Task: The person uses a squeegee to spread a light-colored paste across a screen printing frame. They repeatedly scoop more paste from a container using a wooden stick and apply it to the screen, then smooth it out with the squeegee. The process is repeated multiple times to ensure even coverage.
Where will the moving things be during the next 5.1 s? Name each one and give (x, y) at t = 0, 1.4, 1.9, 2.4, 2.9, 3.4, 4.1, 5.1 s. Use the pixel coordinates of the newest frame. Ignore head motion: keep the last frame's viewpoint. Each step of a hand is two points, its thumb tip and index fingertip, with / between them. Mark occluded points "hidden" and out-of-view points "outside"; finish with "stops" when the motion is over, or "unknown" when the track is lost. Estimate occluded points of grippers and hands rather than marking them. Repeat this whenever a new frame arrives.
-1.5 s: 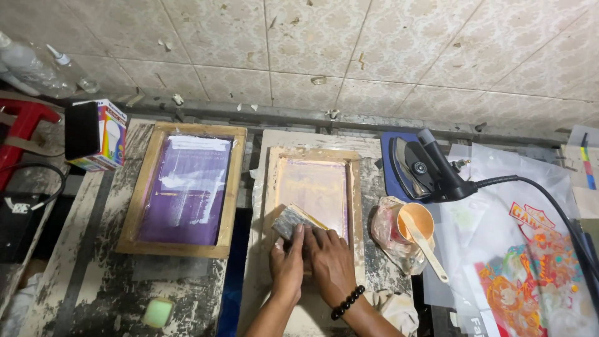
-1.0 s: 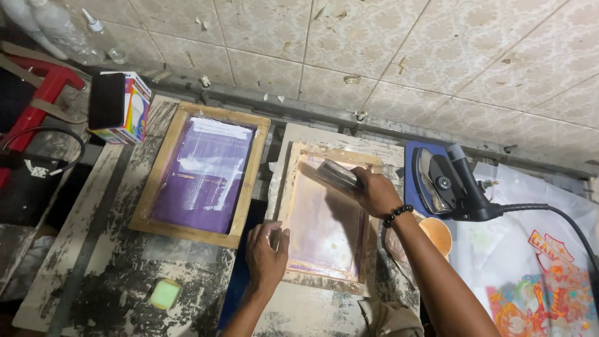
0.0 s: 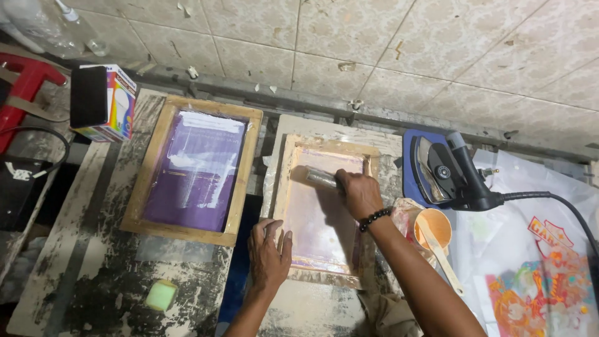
metal-handled squeegee: (325, 179) (323, 176) (318, 210) (320, 199) (311, 206) (320, 190) (318, 196) (324, 169)
right hand: (347, 181)/(340, 182) (339, 179)/(335, 180) (338, 208)/(331, 212) (332, 195)/(333, 194) (323, 207)/(323, 204) (323, 203)/(325, 190) (325, 200)/(329, 196) (343, 168)/(340, 174)

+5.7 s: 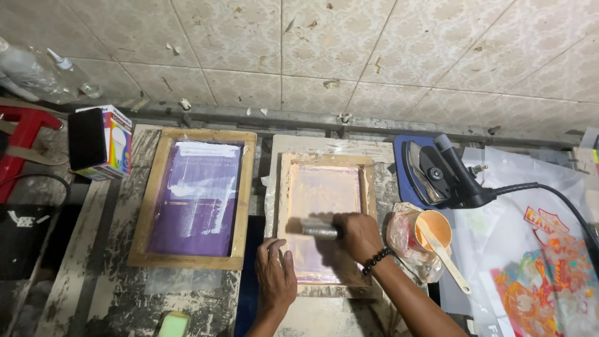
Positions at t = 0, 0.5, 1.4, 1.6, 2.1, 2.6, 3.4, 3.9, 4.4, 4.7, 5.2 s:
metal-handled squeegee: (321, 229) (319, 210) (319, 198) (321, 229) (319, 209) (317, 198) (318, 230) (317, 214) (318, 201) (320, 244) (319, 227)
right hand: (336, 225)/(333, 223) (333, 203)/(329, 203) (330, 195)/(331, 196) (334, 222)/(330, 221) (332, 205)/(334, 211) (330, 193)/(328, 193) (327, 228)/(326, 221) (329, 222)/(324, 207) (332, 203)/(332, 206) (336, 239)/(334, 235) (335, 225)/(330, 223)

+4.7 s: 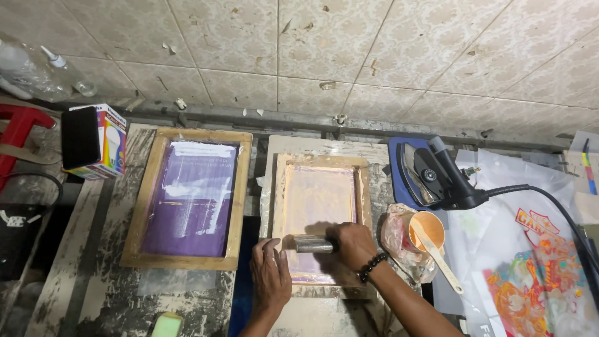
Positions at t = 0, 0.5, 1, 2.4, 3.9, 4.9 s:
metal-handled squeegee: (315, 244) (315, 227) (315, 206) (313, 237) (314, 249) (375, 185)
right hand: (331, 240)/(330, 235) (331, 225)/(326, 223) (328, 205)/(330, 207) (327, 234)/(323, 232) (331, 242)/(334, 249) (371, 191)/(375, 187)

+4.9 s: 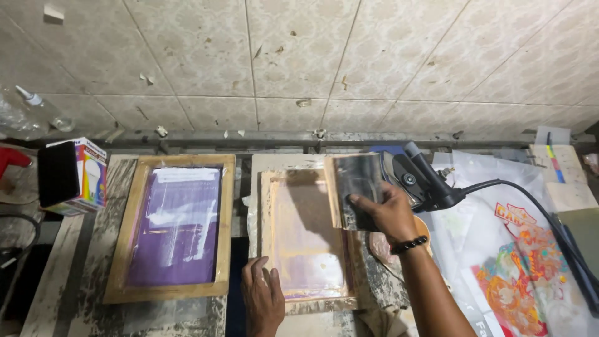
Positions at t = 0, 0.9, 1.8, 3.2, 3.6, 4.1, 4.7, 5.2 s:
metal-handled squeegee: (356, 192) (313, 189) (313, 249) (342, 231) (322, 248) (306, 260) (290, 249) (295, 246)
flat wooden stick: (424, 259) (424, 259) (424, 259) (424, 259) (424, 259) (424, 259) (424, 244) (357, 287)
left hand: (271, 269)/(268, 259) (274, 267)/(269, 256) (273, 269)/(269, 256) (303, 291)/(294, 279) (313, 280)/(308, 275) (272, 258)/(283, 251) (266, 237)/(269, 239) (283, 222)/(267, 224)
right hand: (352, 198)/(356, 193) (328, 188)/(325, 189) (328, 245)/(317, 239) (340, 241)/(356, 224) (324, 258)/(318, 258) outside/(314, 325) (439, 268)/(441, 253) (402, 302)/(383, 289)

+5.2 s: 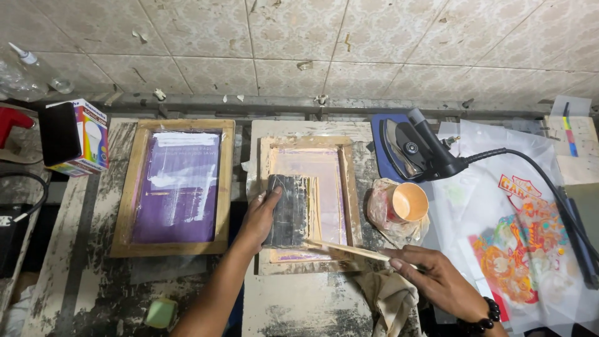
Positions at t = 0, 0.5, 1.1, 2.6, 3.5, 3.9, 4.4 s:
metal-handled squeegee: (292, 212) (292, 211) (291, 212) (281, 215) (281, 219) (282, 223) (283, 231)
flat wooden stick: (351, 250) (348, 255) (347, 254) (339, 250) (341, 241) (341, 227) (341, 207)
left hand: (279, 188)/(265, 191) (277, 187)/(266, 189) (276, 187)/(263, 190) (265, 191)/(254, 193) (264, 195)/(254, 194) (266, 199)/(257, 198) (265, 209)/(257, 210)
right hand: (394, 264)/(377, 253) (388, 266)/(371, 255) (386, 266)/(371, 255) (373, 256)/(362, 249) (371, 246)/(360, 247) (371, 233)/(367, 246) (370, 215)/(365, 217)

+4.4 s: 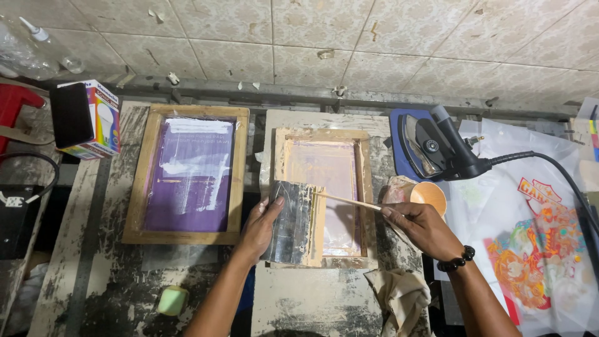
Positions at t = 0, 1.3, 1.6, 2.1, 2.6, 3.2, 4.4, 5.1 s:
metal-handled squeegee: (297, 224) (287, 229) (289, 226) (288, 223) (294, 227) (296, 220) (282, 219) (283, 214)
flat wooden stick: (358, 203) (340, 182) (342, 192) (365, 207) (359, 202) (354, 201) (341, 186) (347, 205)
left hand: (281, 202)/(270, 201) (272, 205)/(261, 204) (273, 201)/(260, 201) (274, 200)/(262, 196) (283, 200)/(281, 199) (291, 199)/(285, 197) (272, 199)/(283, 208) (271, 195)/(281, 201)
right hand: (388, 213)/(381, 214) (350, 216)/(346, 199) (356, 234)/(347, 214) (390, 236)/(382, 227) (385, 220)/(382, 206) (377, 224)/(370, 205) (346, 224)/(346, 200) (359, 245)/(355, 228)

